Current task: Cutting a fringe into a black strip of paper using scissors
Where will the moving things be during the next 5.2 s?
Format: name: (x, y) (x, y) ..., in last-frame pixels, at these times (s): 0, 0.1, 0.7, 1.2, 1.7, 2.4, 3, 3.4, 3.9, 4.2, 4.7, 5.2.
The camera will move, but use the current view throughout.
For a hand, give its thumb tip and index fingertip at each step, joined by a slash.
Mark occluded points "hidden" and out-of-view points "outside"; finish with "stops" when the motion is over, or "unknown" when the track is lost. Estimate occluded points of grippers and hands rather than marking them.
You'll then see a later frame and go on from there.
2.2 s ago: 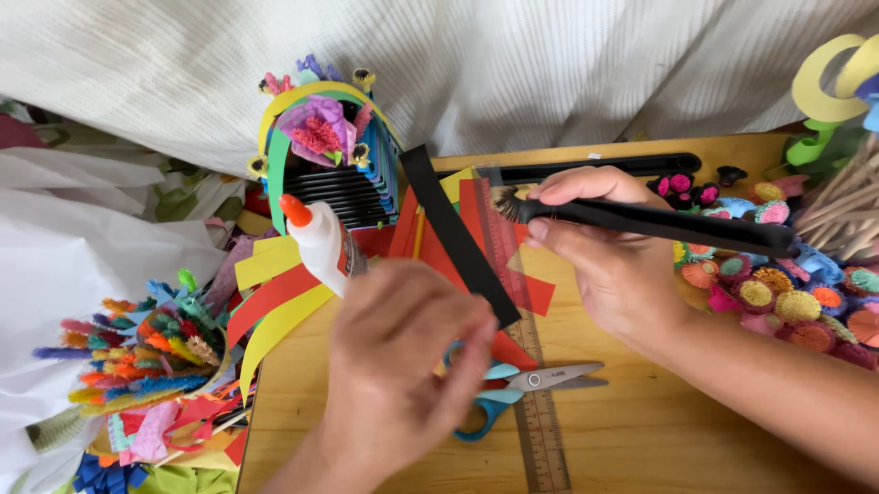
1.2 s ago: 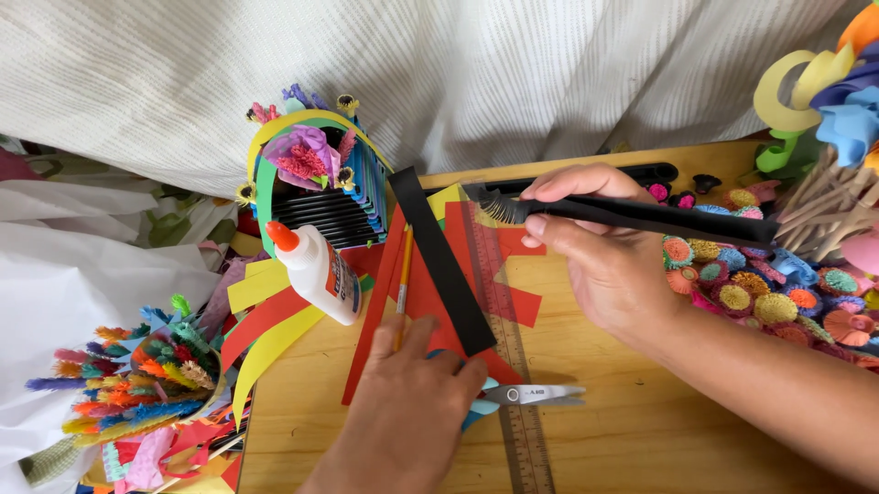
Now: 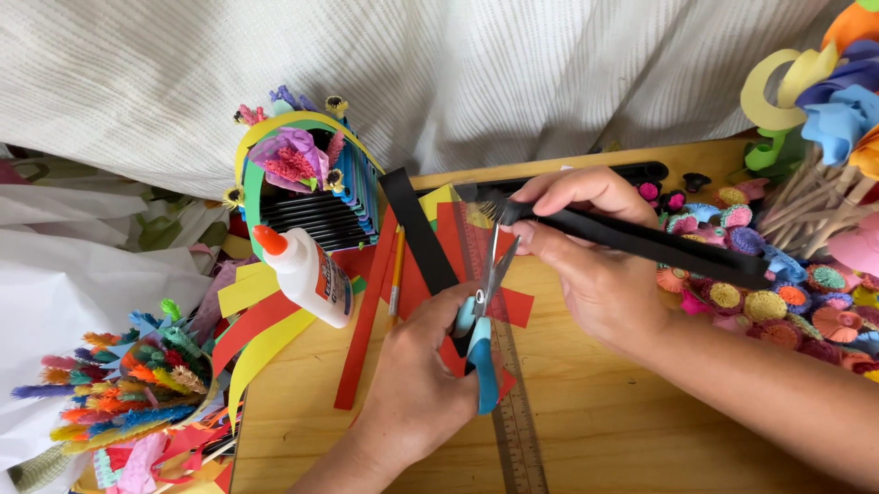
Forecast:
blue-handled scissors: (481, 307) (477, 306) (470, 304) (470, 306) (466, 305) (463, 302) stops
fringed black paper strip: (624, 237) (617, 242) (608, 247) (607, 254) (598, 250) stops
left hand: (481, 362)/(491, 292) (480, 356)/(495, 300) (479, 356)/(485, 289) (482, 358)/(485, 288) (479, 357)/(481, 278) (478, 359)/(481, 269) (470, 345)/(477, 267) (474, 350)/(478, 265) (464, 343)/(470, 265) stops
right hand: (520, 232)/(547, 216) (517, 235)/(541, 222) (515, 240)/(520, 230) (508, 251)/(525, 242) (505, 259)/(522, 244) (503, 256)/(523, 244) (501, 256)/(519, 246) stops

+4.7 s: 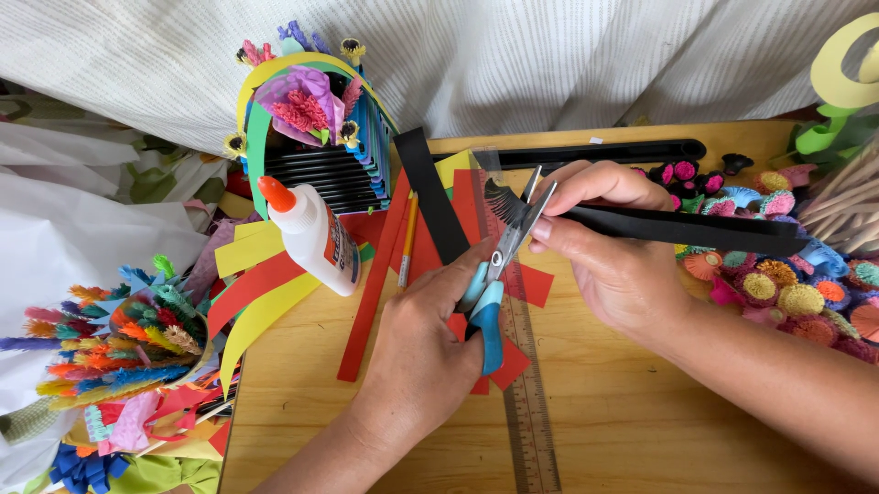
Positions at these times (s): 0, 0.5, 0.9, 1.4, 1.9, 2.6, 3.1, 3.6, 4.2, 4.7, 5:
fringed black paper strip: (643, 225) (642, 225) (641, 226) (616, 208) (627, 203) (611, 210) (598, 216) (587, 217) stops
left hand: (483, 321)/(496, 239) (489, 317)/(500, 239) (483, 318)/(502, 241) (494, 314)/(493, 233) (490, 332)/(505, 239) (504, 342)/(510, 252) (504, 335)/(515, 246) (504, 329)/(519, 244) (513, 324)/(519, 244) (510, 325)/(520, 254) (514, 320)/(526, 270)
right hand: (533, 225)/(551, 217) (534, 227)/(551, 216) (537, 225)/(548, 216) (552, 213)/(557, 187) (560, 207)/(563, 181) (553, 218)/(552, 192) (543, 222)/(551, 201) (533, 227)/(547, 201) (529, 226)/(543, 206) stops

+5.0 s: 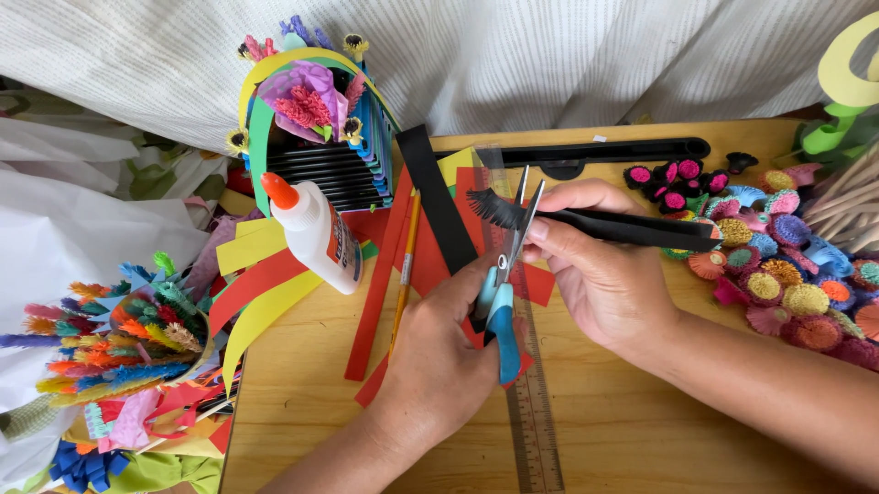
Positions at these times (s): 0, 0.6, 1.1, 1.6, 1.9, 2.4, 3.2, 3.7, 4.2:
left hand: (518, 321)/(530, 271) (513, 329)/(527, 266) (517, 319)/(531, 266) (518, 322)/(532, 267) (517, 321)/(523, 251) (515, 327)/(523, 257) (505, 315)/(522, 273) (492, 328)/(518, 272) (503, 323)/(519, 267)

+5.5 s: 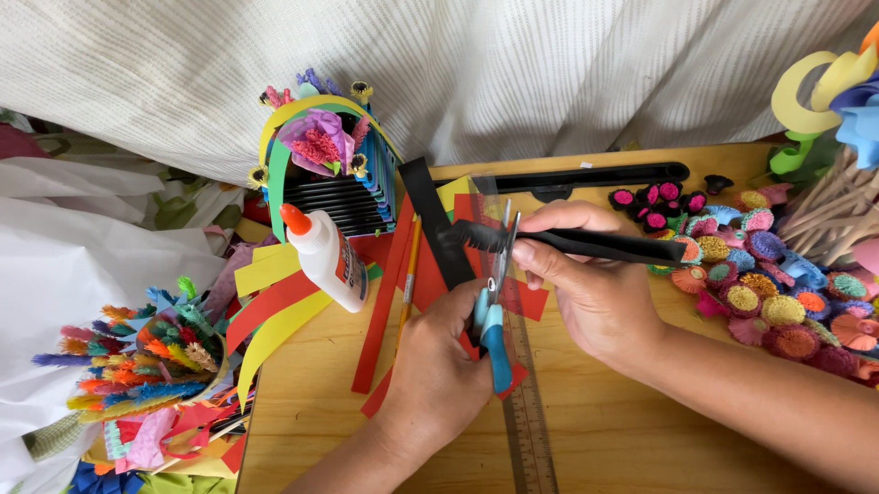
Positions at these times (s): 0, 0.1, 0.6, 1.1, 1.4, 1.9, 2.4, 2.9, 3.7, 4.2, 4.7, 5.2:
left hand: (496, 342)/(516, 304) (507, 345)/(525, 298) (507, 353)/(524, 312) (506, 356)/(521, 332) (508, 343)/(520, 305) (511, 354)/(525, 315) (508, 351)/(527, 308) (511, 353)/(529, 313) (513, 356)/(529, 309) (508, 360)/(530, 324) (509, 348)/(525, 318) (505, 349)/(523, 316)

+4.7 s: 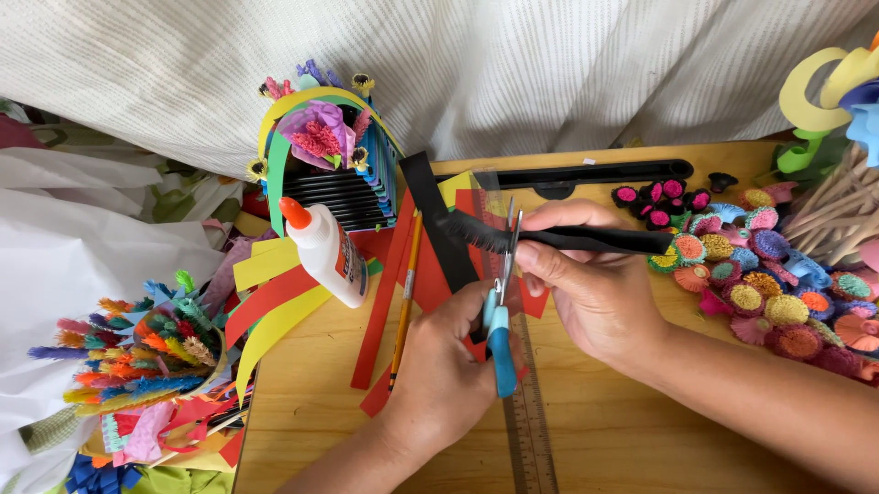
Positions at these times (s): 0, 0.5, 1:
left hand: (511, 345)/(528, 316) (507, 347)/(526, 313) (499, 346)/(504, 338)

